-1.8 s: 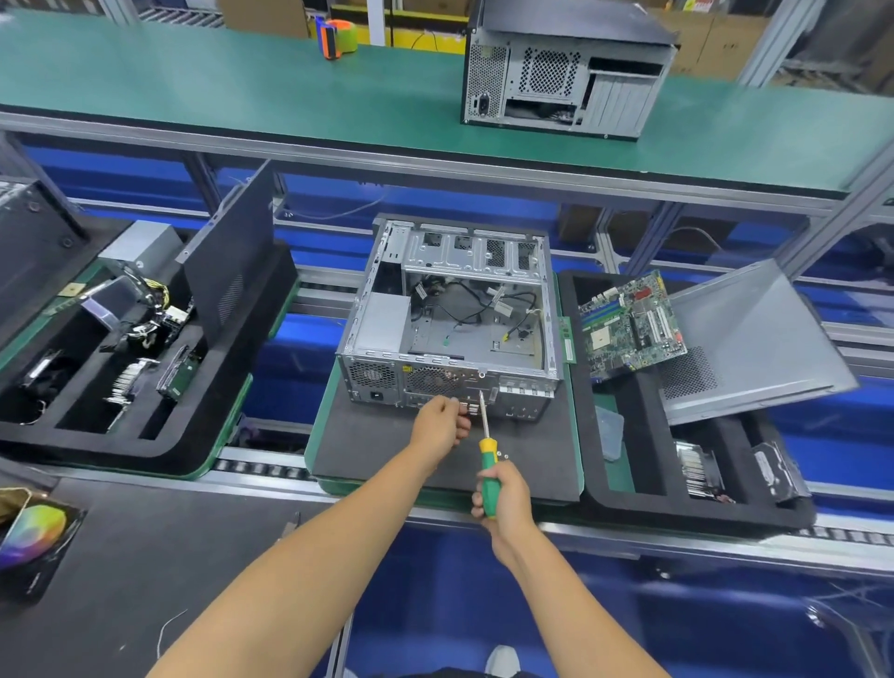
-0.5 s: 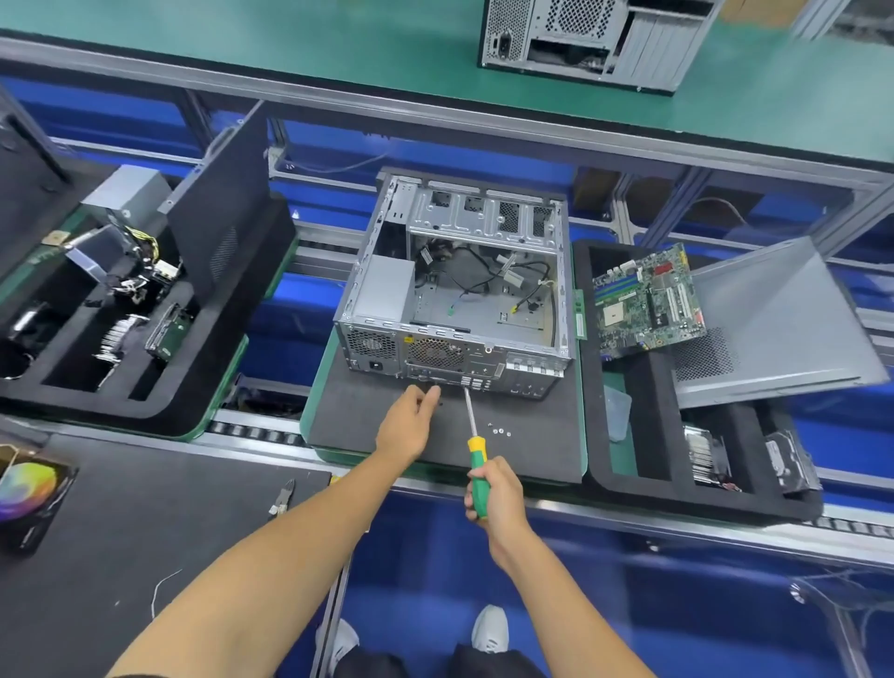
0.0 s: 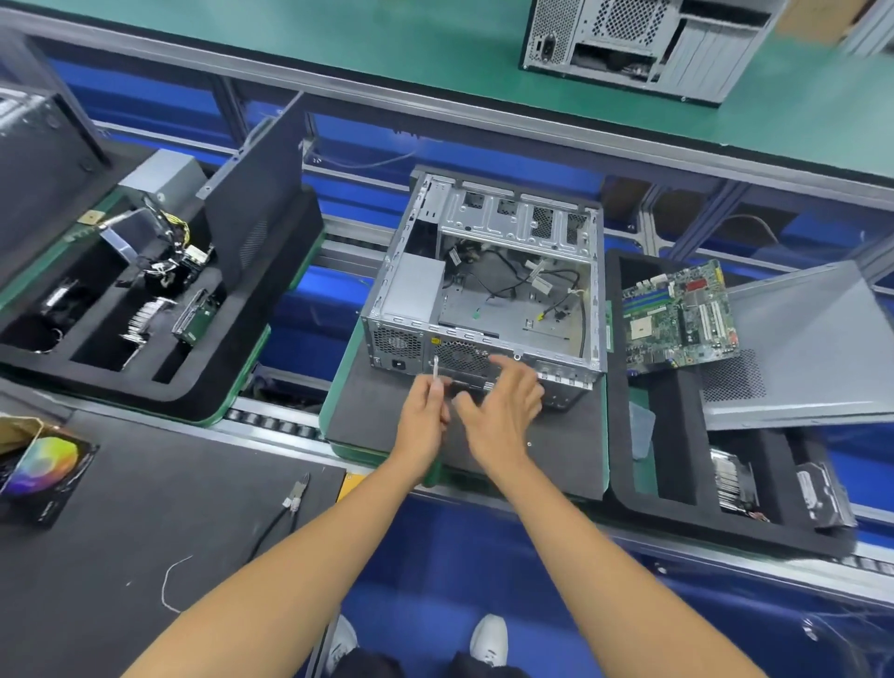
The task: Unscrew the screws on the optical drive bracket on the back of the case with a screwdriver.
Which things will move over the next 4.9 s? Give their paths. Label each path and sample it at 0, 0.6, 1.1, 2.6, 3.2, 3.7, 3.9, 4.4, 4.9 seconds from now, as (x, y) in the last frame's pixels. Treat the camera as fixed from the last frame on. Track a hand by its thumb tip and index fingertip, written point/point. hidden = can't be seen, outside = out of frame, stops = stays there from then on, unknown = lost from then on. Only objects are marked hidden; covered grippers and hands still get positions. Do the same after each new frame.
green and yellow screwdriver: (434, 419) (427, 375) (426, 367) (423, 400) (434, 404) (426, 403) (426, 405) (420, 402) (418, 404)
left hand: (438, 380)/(449, 388) (434, 358)/(439, 349) (432, 356)/(437, 345) (449, 391)/(435, 359) (432, 374)/(440, 396) (444, 384)/(428, 397) (431, 380)/(440, 401) (439, 379)/(420, 386) (416, 376)/(428, 389)
right hand: (459, 397)/(489, 365) (456, 340)/(450, 330) (458, 343)/(455, 335) (456, 341)/(441, 328) stops

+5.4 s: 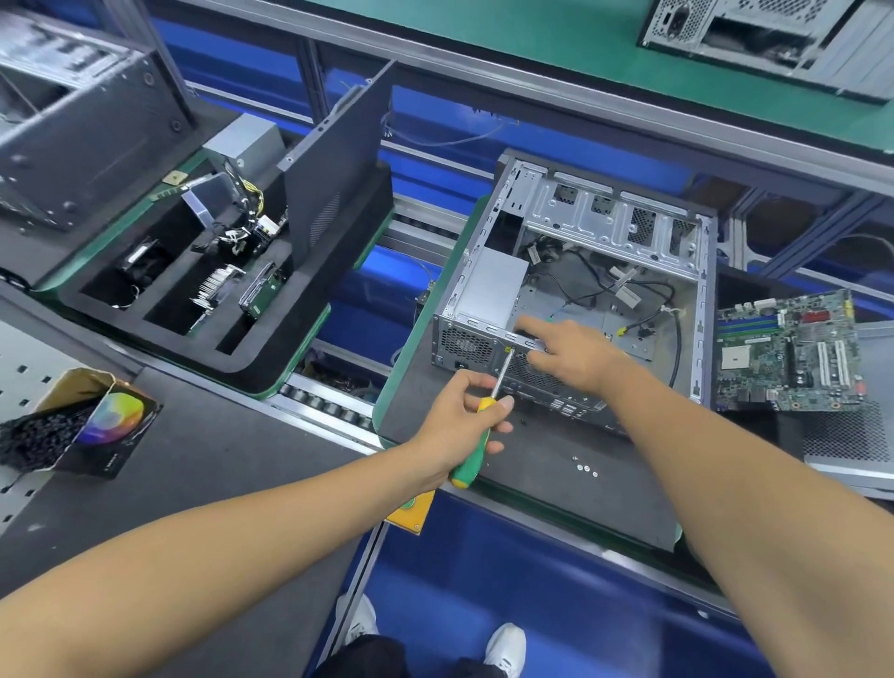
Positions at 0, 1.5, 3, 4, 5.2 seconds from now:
left hand: (511, 397)/(497, 386) (507, 373)/(512, 382) (501, 354)/(514, 366) (511, 352)/(511, 361) (509, 349)/(518, 362)

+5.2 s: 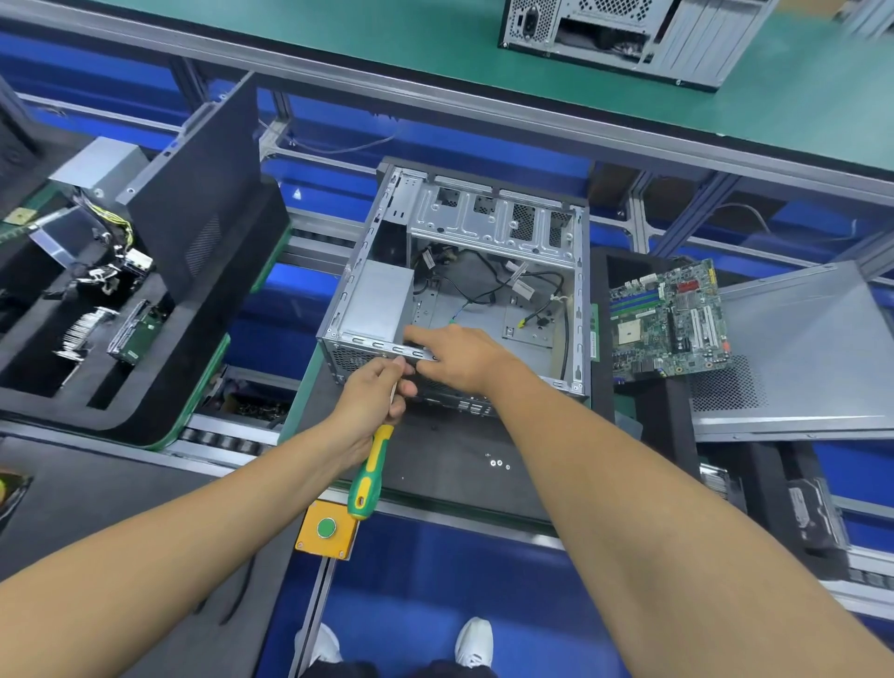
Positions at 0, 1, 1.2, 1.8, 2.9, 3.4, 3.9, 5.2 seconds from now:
left hand: (400, 361)/(411, 372) (441, 423)/(421, 432) (437, 425)/(419, 433) (386, 388)/(389, 396) (396, 405)/(404, 400) (396, 396)/(404, 401) stops

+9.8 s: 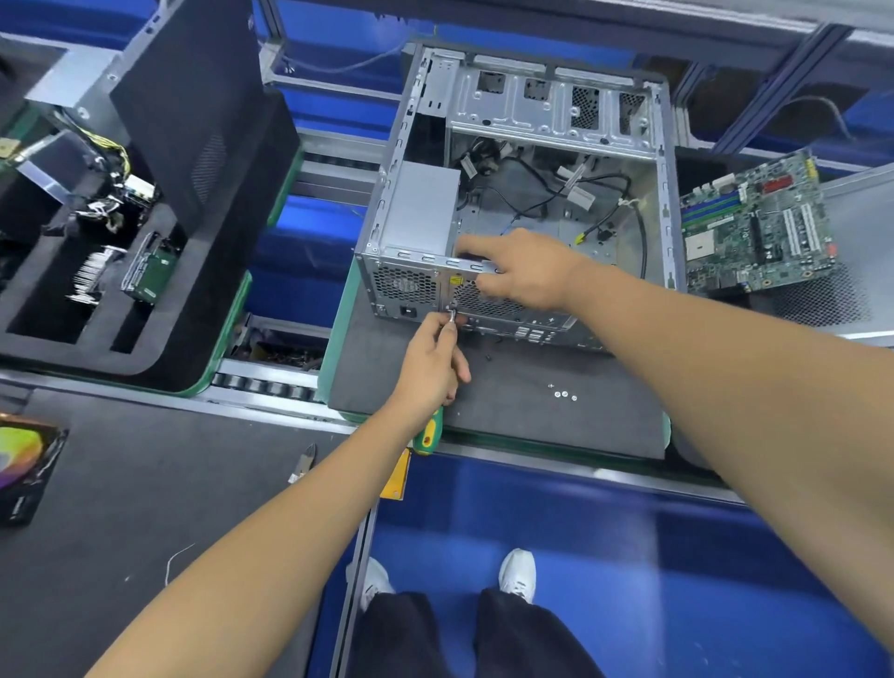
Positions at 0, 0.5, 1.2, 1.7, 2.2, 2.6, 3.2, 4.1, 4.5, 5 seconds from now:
left hand: (447, 323)/(456, 337) (448, 322)/(461, 329) (448, 321)/(462, 331) (455, 329)/(451, 339) (449, 324)/(442, 326) (457, 318)/(459, 339) (457, 314)/(467, 328) (440, 318)/(417, 278) (428, 307)/(469, 258) (427, 296)/(454, 260)
right hand: (483, 279)/(462, 259) (483, 277)/(466, 261) (483, 276)/(465, 259) (481, 275)/(464, 258) (480, 277)/(462, 260) (482, 278)/(458, 257) (475, 278)/(456, 250) (457, 411)/(426, 430) (452, 414)/(423, 428) (439, 417)/(421, 416)

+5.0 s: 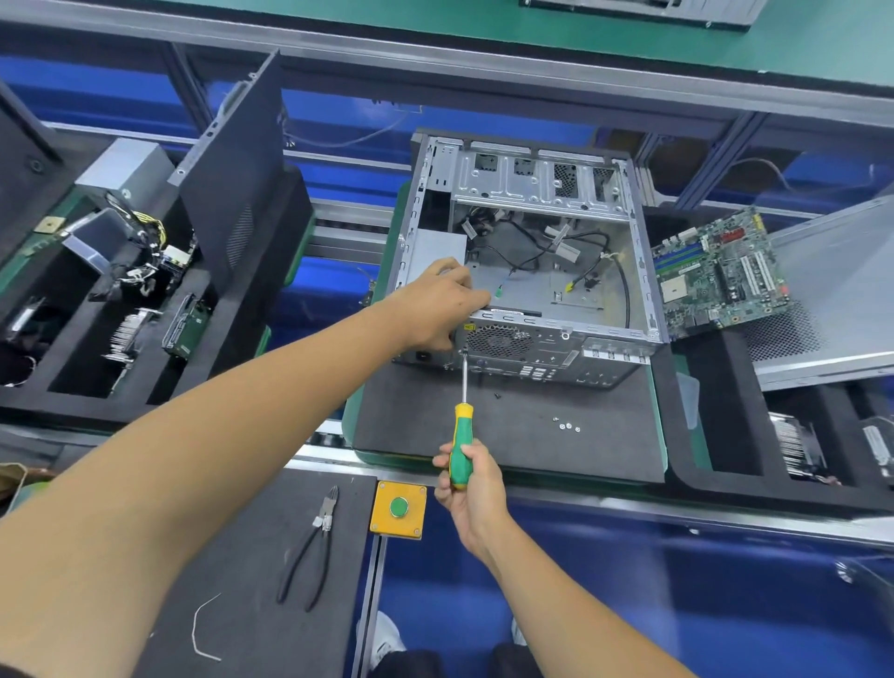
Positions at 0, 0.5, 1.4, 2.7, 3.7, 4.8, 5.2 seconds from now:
left hand: (442, 343)/(465, 311) (448, 344)/(463, 317) (442, 339)/(465, 317) (439, 337)/(464, 319) (443, 390)/(423, 385) (454, 415)/(440, 433) (456, 414)/(461, 429)
right hand: (458, 452)/(441, 452) (449, 453)/(456, 456) (444, 435)/(453, 441) (465, 414)/(448, 432) (447, 399)/(438, 432) (494, 335)/(502, 319) (497, 337)/(501, 318)

